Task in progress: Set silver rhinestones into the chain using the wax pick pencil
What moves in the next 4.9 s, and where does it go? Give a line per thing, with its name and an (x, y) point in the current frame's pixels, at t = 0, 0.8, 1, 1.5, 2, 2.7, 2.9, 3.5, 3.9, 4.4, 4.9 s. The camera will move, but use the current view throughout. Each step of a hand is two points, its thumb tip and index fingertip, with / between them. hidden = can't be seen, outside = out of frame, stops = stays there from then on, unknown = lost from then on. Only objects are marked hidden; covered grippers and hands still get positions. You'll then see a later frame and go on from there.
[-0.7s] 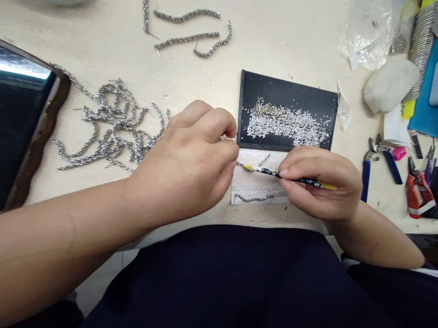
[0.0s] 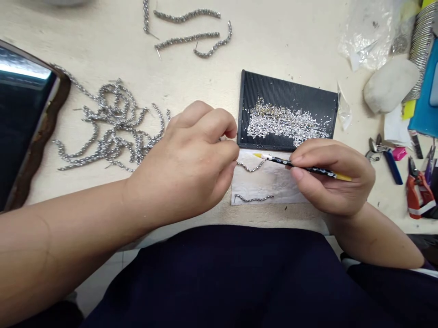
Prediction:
black patterned wax pick pencil with yellow tips: (302, 167) (291, 174) (289, 175) (288, 175) (311, 159) (293, 183) (287, 185) (287, 185) (285, 185) (308, 157) (294, 181)
right hand: (287, 170)/(288, 174) (280, 176)/(280, 183) (279, 177)/(279, 184) (278, 178)/(277, 183) (297, 159)/(298, 161) (282, 182)/(283, 191) (278, 187)/(277, 197) (278, 188)/(277, 196) (275, 187)/(276, 197) (297, 157)/(298, 160) (282, 182)/(285, 192)

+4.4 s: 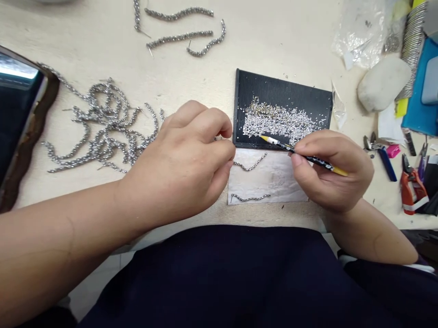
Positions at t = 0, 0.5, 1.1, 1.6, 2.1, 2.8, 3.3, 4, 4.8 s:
black patterned wax pick pencil with yellow tips: (303, 156) (290, 180) (292, 176) (304, 160) (304, 155) (286, 181) (304, 163) (298, 176) (291, 179)
right hand: (293, 156)/(293, 159) (279, 181)/(281, 191) (279, 177)/(281, 186) (291, 161)/(292, 164) (291, 158)/(292, 160) (276, 182)/(277, 191) (288, 164)/(289, 171) (284, 176)/(286, 181) (280, 181)/(280, 191)

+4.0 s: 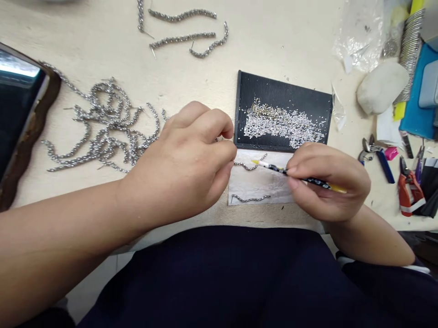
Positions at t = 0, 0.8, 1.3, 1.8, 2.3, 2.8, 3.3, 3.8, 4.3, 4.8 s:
black patterned wax pick pencil with yellow tips: (298, 177) (292, 181) (286, 184) (300, 173) (305, 161) (301, 163) (299, 164) (300, 163) (300, 162) (290, 180)
right hand: (285, 177)/(286, 182) (280, 182)/(281, 192) (276, 184)/(276, 194) (284, 174)/(287, 182) (294, 160)/(293, 165) (290, 164)/(290, 167) (291, 167)/(287, 172) (291, 164)/(288, 168) (291, 163)/(290, 167) (283, 183)/(282, 192)

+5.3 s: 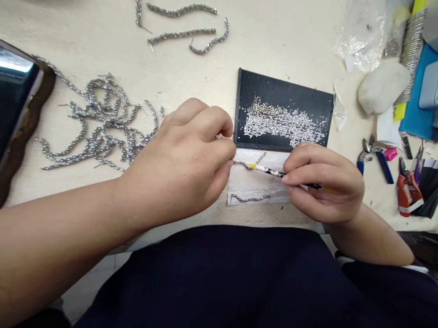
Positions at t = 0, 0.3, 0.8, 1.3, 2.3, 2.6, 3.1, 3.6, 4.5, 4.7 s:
black patterned wax pick pencil with yellow tips: (293, 179) (304, 156) (301, 169) (290, 179) (303, 166) (294, 178) (293, 179) (301, 154) (295, 178) (296, 177)
right hand: (284, 179)/(283, 188) (292, 160)/(291, 162) (290, 173)/(289, 180) (285, 181)/(283, 191) (291, 169)/(292, 178) (285, 180)/(286, 189) (286, 181)/(285, 191) (292, 157)/(290, 159) (285, 177)/(286, 188) (287, 178)/(288, 189)

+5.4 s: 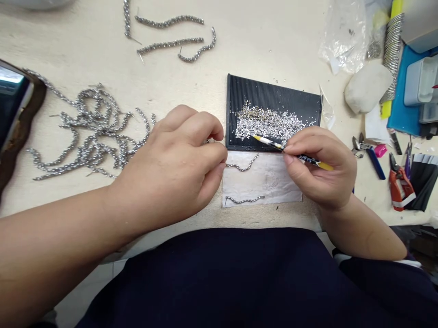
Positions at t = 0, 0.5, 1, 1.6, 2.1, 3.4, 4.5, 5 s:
black patterned wax pick pencil with yellow tips: (293, 152) (290, 178) (298, 167) (298, 156) (288, 181) stops
right hand: (284, 157)/(284, 158) (282, 180)/(281, 190) (286, 170)/(286, 176) (288, 161)/(289, 165) (281, 182)/(282, 195) (283, 185)/(283, 198) stops

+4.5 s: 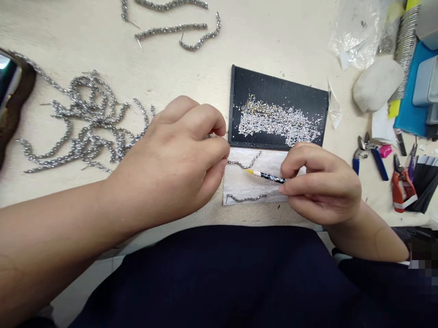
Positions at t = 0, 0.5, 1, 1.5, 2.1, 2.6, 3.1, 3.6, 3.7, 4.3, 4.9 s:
black patterned wax pick pencil with yellow tips: (290, 184) (291, 182) (291, 181) (296, 181) (305, 152) (306, 153) (306, 162) (299, 175) (301, 175) (302, 149) (302, 173)
right hand: (286, 187)/(285, 201) (286, 185)/(286, 199) (286, 185)/(285, 200) (287, 182)/(286, 194) (293, 158)/(294, 158) (295, 157)/(299, 156) (293, 164)/(296, 166) (286, 178)/(289, 186) (288, 177)/(290, 185) (292, 153)/(295, 152) (290, 174)/(293, 182)

